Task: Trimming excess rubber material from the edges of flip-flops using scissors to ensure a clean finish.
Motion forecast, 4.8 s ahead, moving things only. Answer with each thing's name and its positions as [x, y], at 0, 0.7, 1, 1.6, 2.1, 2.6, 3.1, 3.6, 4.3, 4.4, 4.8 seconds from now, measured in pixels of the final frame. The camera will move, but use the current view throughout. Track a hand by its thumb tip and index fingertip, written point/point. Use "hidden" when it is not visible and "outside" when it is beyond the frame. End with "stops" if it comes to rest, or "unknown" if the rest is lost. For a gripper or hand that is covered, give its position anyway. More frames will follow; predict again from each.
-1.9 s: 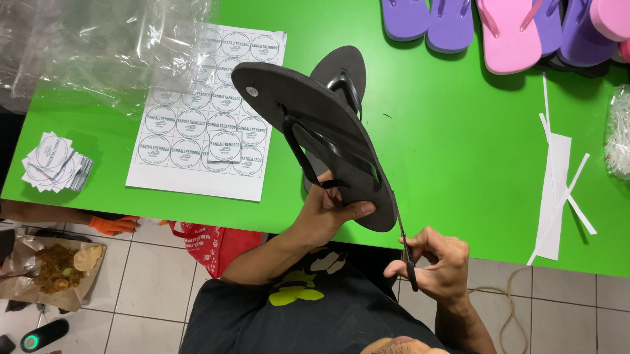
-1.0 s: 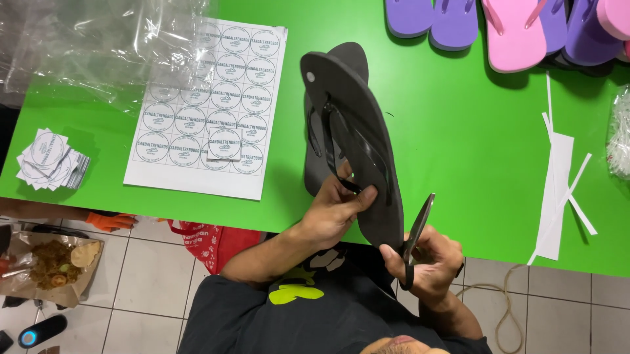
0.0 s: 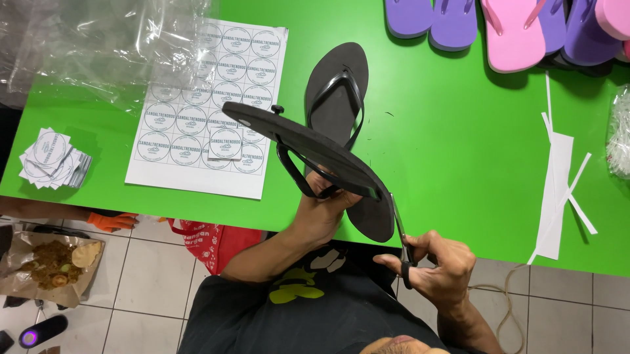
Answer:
black flip-flop: [320, 157] [322, 155] [324, 148] [327, 150] [339, 149] [338, 148] [343, 167] [344, 167] [350, 169] [353, 170] [348, 179]
left hand: [363, 193]/[359, 181] [363, 188]/[357, 175] [361, 187]/[356, 167] [363, 190]/[359, 169] [367, 194]/[365, 169] [358, 187]/[359, 168] [364, 201]/[361, 182] [364, 201]/[361, 181] [360, 192]/[373, 181] [361, 199]/[362, 162] [362, 204]/[355, 188]
right hand: [378, 257]/[409, 249] [379, 258]/[412, 248] [382, 268]/[411, 240] [379, 255]/[410, 245] [378, 256]/[413, 238] [384, 266]/[413, 234] [381, 276]/[409, 246] [385, 263]/[415, 252] [382, 272]/[411, 244] [382, 267]/[411, 247] [389, 258]/[403, 246]

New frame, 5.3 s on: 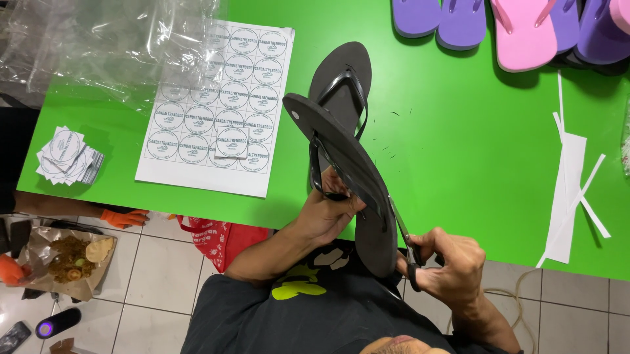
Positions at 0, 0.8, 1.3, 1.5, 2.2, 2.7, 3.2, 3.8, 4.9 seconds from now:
black flip-flop: [352, 177] [361, 178] [358, 177] [359, 178] [363, 172] [368, 184] [360, 190] stops
black-handled scissors: [407, 243] [406, 237] [408, 234] [407, 238] [425, 233] [425, 250] [410, 236] [409, 236] [407, 228]
left hand: [367, 203]/[359, 180] [369, 203]/[362, 183] [367, 202]/[369, 180] [368, 201]/[365, 180] [373, 195]/[370, 159] [370, 194]/[367, 174] [365, 201]/[359, 193] [365, 197]/[359, 191] [368, 200]/[363, 195]
right hand: [395, 249]/[420, 253] [393, 246]/[411, 235] [398, 245]/[412, 233] [397, 247]/[412, 237] [400, 264]/[410, 231] [395, 266]/[410, 248] [402, 249]/[414, 236] [401, 243]/[414, 238] [403, 234]/[413, 230]

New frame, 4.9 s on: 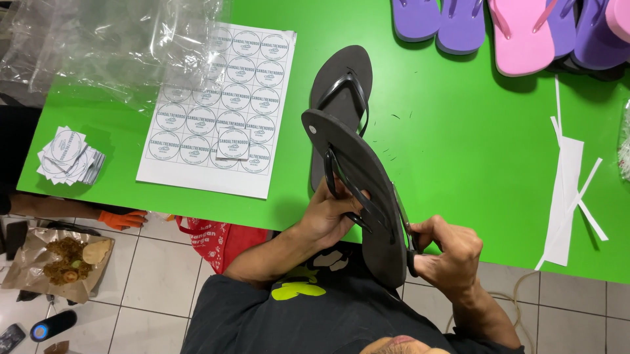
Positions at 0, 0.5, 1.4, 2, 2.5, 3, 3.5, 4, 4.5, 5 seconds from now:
black flip-flop: [365, 193] [366, 193] [369, 195] [371, 196] [387, 205] [379, 213] stops
black-handled scissors: [408, 230] [410, 231] [413, 226] [415, 224] [442, 214] [425, 228] [424, 234] [414, 233] [420, 233] [420, 233]
left hand: [369, 202]/[365, 197] [372, 202]/[367, 200] [374, 204]/[373, 189] [375, 204]/[372, 188] [395, 220]/[388, 196] [370, 188]/[374, 163] [361, 184]/[359, 158] [360, 185]/[358, 163] stops
right hand: [404, 235]/[414, 231] [402, 237]/[415, 230] [400, 232]/[415, 226] [403, 229]/[418, 223] [412, 227]/[423, 220] [400, 242]/[413, 231] [406, 244]/[424, 233] [400, 243]/[420, 236] [401, 247]/[424, 235] [402, 243]/[425, 238]

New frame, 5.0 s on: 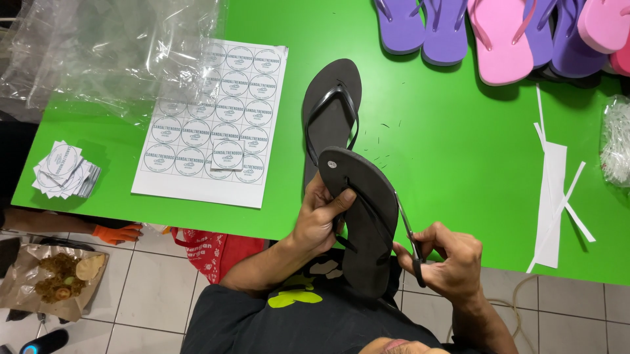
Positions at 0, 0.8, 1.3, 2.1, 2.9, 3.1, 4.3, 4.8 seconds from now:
black flip-flop: [367, 219] [368, 221] [367, 222] [366, 223] [365, 226] [365, 226] [363, 231] [360, 230]
black-handled scissors: [411, 239] [414, 241] [420, 242] stops
left hand: [354, 193]/[350, 175] [357, 196]/[355, 174] [357, 198]/[356, 173] [357, 197]/[354, 172] [359, 201]/[356, 178] [361, 202]/[357, 179] [363, 207]/[360, 189] [363, 208]/[358, 193]
right hand: [394, 249]/[416, 244] [397, 255]/[418, 245] [404, 261]/[423, 245] [402, 263]/[424, 243] [402, 268]/[425, 247] [401, 267]/[426, 245] [403, 272]/[428, 249] [407, 279]/[429, 246]

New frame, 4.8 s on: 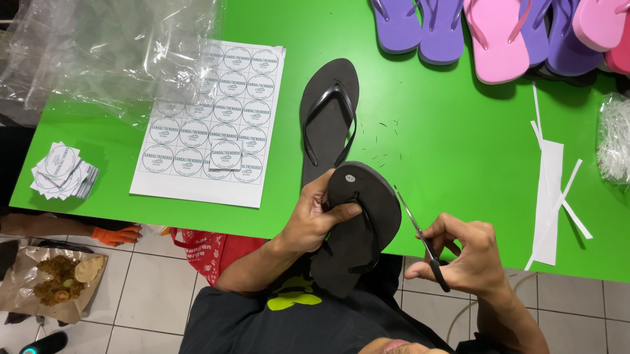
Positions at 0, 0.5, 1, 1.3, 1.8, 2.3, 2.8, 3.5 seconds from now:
black flip-flop: [358, 228] [357, 231] [356, 233] [353, 233] [353, 237] [352, 237] stops
left hand: [361, 206]/[356, 191] [364, 210]/[360, 195] [365, 213]/[362, 197] [362, 213]/[359, 199] [367, 217]/[360, 207] [366, 218]/[359, 209] [366, 219]/[363, 207] [366, 222]/[365, 209]
right hand: [406, 276]/[427, 244] [406, 273]/[429, 250] [402, 270]/[428, 249] [416, 289]/[432, 251] [412, 280]/[435, 252] [416, 289]/[436, 255] [409, 277]/[429, 254] [414, 287]/[434, 251]

